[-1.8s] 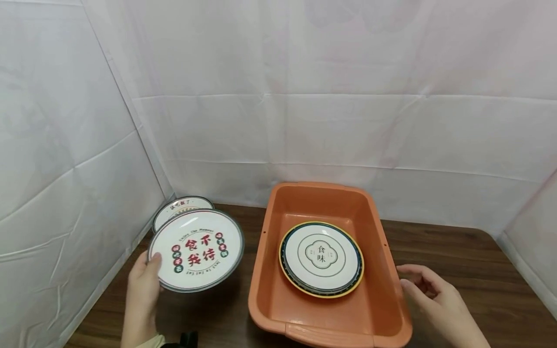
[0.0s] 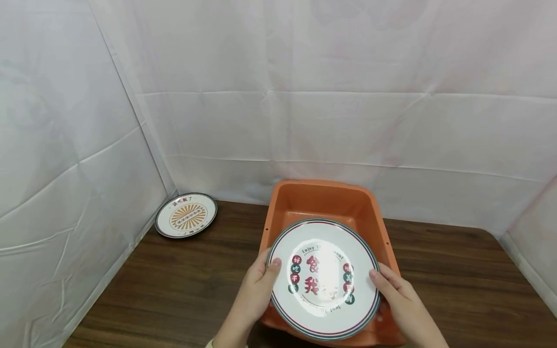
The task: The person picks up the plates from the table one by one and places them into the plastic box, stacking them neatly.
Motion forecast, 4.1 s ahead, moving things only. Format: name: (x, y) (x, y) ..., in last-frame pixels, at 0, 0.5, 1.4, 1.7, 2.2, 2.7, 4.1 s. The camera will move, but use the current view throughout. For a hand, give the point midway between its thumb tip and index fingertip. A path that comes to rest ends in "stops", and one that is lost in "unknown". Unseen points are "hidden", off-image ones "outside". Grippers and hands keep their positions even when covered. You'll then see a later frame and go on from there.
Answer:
white plate with large red characters: (324, 279) (326, 271) (329, 220) (331, 218) (326, 223) (324, 237) (323, 253)
left hand: (284, 248) (285, 240) (291, 197) (293, 197) (292, 206) (293, 218) (295, 241)
right hand: (366, 262) (369, 257) (368, 211) (368, 209) (363, 215) (361, 230) (359, 244)

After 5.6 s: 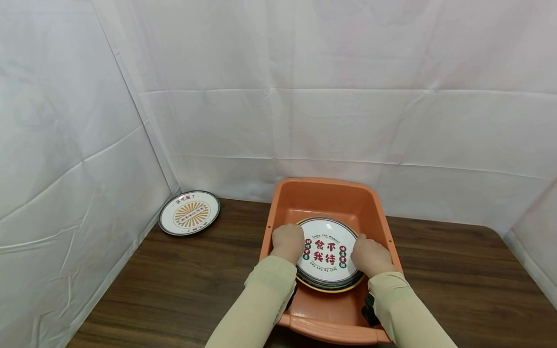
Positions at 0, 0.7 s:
left hand: (298, 239) (256, 189)
right hand: (361, 244) (392, 212)

